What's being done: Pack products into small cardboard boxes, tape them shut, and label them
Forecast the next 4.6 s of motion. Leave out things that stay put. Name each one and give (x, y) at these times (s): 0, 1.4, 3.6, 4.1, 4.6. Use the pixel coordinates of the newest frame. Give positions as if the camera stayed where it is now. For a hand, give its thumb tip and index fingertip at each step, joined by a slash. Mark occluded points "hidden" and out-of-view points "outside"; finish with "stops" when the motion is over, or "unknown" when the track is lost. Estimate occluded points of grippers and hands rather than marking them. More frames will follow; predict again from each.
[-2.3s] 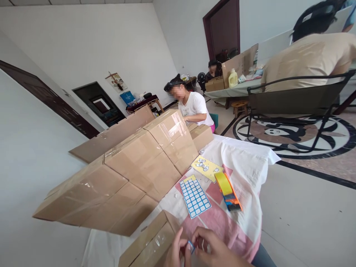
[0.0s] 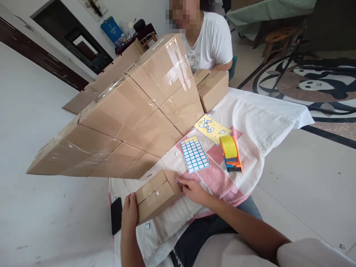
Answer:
small sealed cardboard box: (157, 195) hidden (236, 104) stops
left hand: (133, 194)/(136, 196) (163, 185)/(169, 183) unknown

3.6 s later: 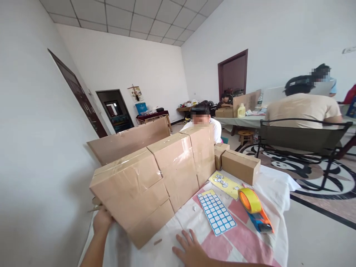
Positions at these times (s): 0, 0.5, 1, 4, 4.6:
small cardboard box with tape-covered flaps: hidden hidden (82, 229) outside outside

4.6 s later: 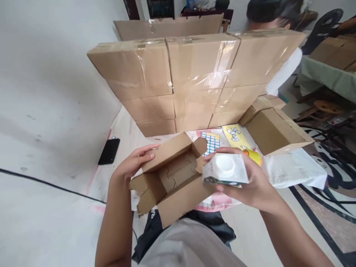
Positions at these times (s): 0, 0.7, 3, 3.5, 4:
small cardboard box with tape-covered flaps: (171, 178) (178, 170) (177, 161) (174, 174) (176, 176)
small white and green product carton: (225, 170) (173, 171) hidden hidden hidden
right hand: (215, 182)/(212, 154) (177, 166)/(173, 165) (201, 176)/(201, 155) (201, 166)/(195, 156) (209, 177)/(205, 166)

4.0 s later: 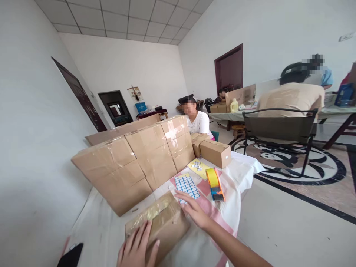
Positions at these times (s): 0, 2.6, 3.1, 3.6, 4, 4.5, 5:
orange and blue tape dispenser with yellow roll: (215, 184) (222, 235) (214, 205) (209, 186) (207, 184) stops
strip of clear tape: hidden hidden hidden hidden (177, 239) outside (150, 219)
right hand: (183, 204)/(177, 197) (234, 210)/(227, 218) unknown

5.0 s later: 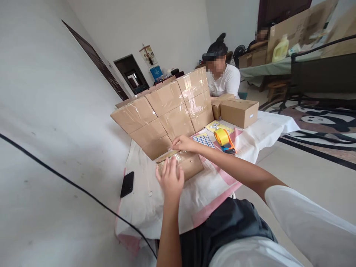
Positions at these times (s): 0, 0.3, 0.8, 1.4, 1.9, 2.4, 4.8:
sheet of blue-bordered labels: (203, 141) (203, 141) (203, 141) (199, 142) (200, 141) (216, 144) (223, 151)
left hand: (177, 169)/(173, 160) (184, 172)/(179, 162) (204, 183)/(205, 177) (212, 189)/(215, 185) (207, 190)/(211, 186) (214, 173)/(217, 167) (208, 139)/(205, 139)
right hand: (172, 148)/(173, 150) (176, 152)/(175, 146) (195, 147)/(202, 135) (197, 149)/(201, 133) (199, 149)/(203, 133) (212, 153)/(219, 134) (220, 161)/(223, 147)

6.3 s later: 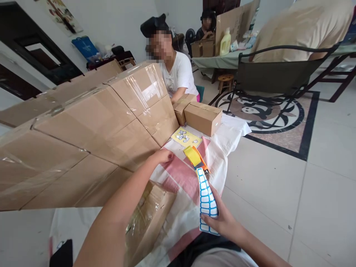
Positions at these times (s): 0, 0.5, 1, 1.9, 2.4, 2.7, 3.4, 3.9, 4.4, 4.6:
sheet of blue-bordered labels: (207, 202) (203, 200) (201, 192) (185, 204) (172, 252) (172, 258) (176, 237) (179, 222) (182, 189) (173, 171)
small blue-bordered label sticker: hidden hidden hidden hidden (173, 212) (166, 216) (173, 195) (172, 187) (128, 205) (115, 230)
right hand: (202, 214)/(207, 183) (199, 212)/(202, 180) (196, 214)/(197, 180) (193, 215)/(190, 188) (172, 224)/(186, 228) (169, 224)/(186, 232) (172, 200)/(183, 211) (177, 193)/(185, 205) (174, 171)/(180, 179) (157, 156)/(159, 159)

